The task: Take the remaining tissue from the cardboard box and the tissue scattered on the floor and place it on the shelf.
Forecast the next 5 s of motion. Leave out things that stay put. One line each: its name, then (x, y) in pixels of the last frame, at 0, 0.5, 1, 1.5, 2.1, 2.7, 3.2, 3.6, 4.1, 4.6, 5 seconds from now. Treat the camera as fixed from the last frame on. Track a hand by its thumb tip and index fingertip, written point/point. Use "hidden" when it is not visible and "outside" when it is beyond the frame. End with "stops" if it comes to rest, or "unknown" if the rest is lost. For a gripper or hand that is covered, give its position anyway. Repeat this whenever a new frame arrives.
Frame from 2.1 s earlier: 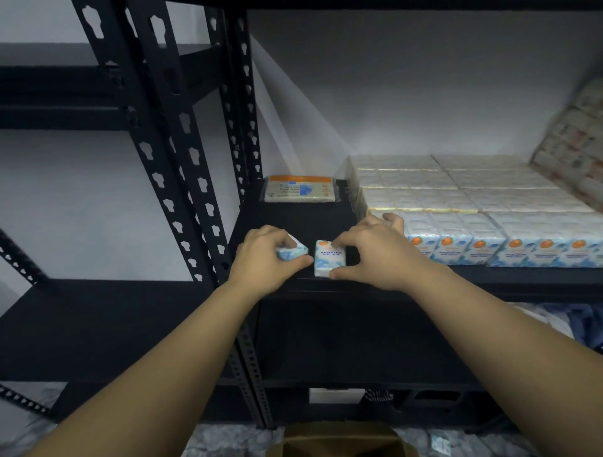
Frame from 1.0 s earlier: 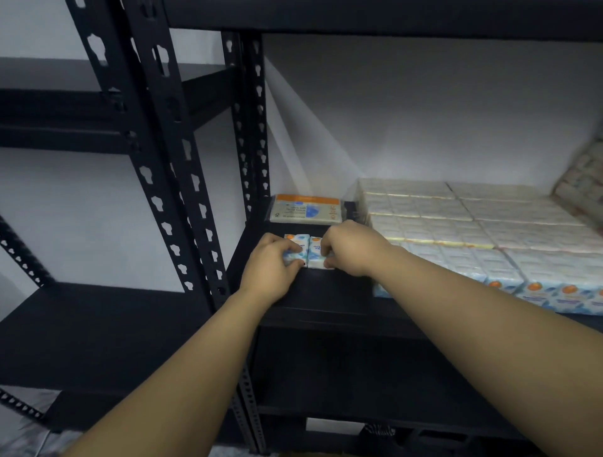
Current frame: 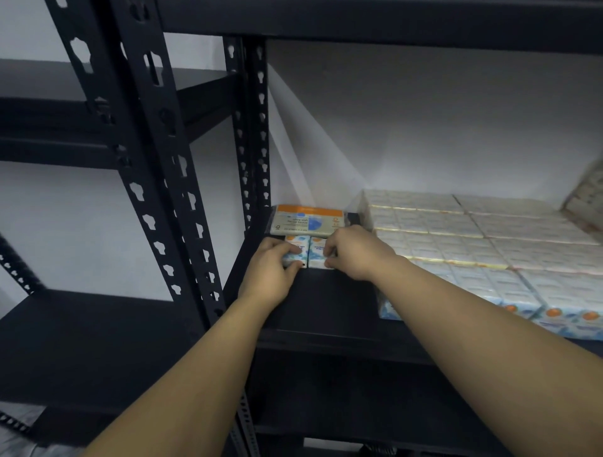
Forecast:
left hand: (298, 262)/(297, 250) (311, 299)/(305, 271) (412, 456)/(403, 414) outside outside outside outside outside outside outside outside
right hand: (326, 260)/(325, 256) (339, 277)/(340, 262) (446, 454)/(442, 432) outside outside outside outside outside outside outside outside

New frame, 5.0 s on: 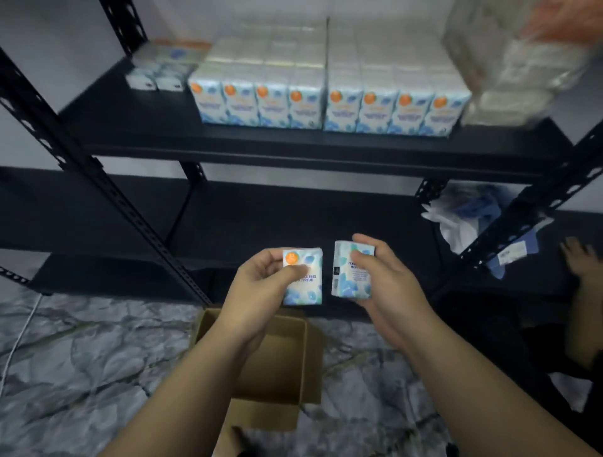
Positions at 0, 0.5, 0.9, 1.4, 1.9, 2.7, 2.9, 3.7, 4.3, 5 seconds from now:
blue and white pocket tissue pack: (302, 276) (164, 167) (112, 114) (102, 98) (114, 103) (125, 91) (126, 91) (123, 90) (140, 96) (143, 97)
blue and white pocket tissue pack: (352, 269) (213, 171) (159, 120) (138, 101) (147, 107) (157, 94) (157, 94) (149, 90) (162, 99) (164, 100)
left hand: (303, 271)/(301, 260) (166, 161)/(163, 148) (110, 104)/(111, 95) (99, 87)/(87, 82) (120, 119)/(118, 99) (126, 104)/(123, 84) (127, 103)/(124, 85) (118, 103)/(119, 79) (128, 70)/(136, 69) (132, 83)/(137, 72)
right hand: (352, 253)/(349, 236) (200, 162)/(211, 155) (168, 105)/(166, 109) (145, 87)/(157, 78) (140, 123)/(154, 98) (153, 104)/(170, 83) (152, 104)/(168, 84) (137, 104)/(164, 76) (156, 75)/(181, 72) (160, 83)/(176, 75)

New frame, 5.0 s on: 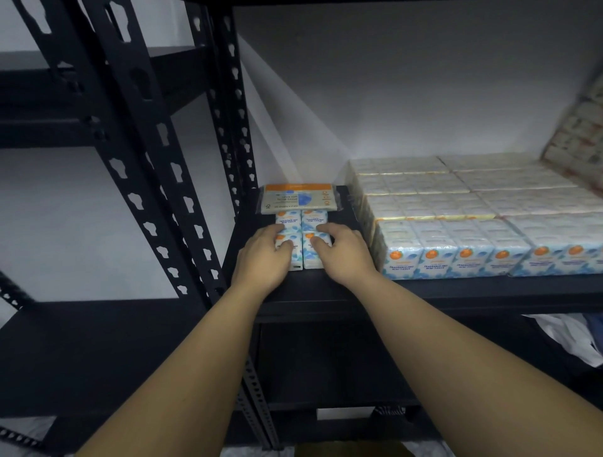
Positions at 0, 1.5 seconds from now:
left hand: (287, 240)/(281, 223) (295, 267)/(285, 239)
right hand: (315, 236)/(320, 223) (316, 263)/(331, 233)

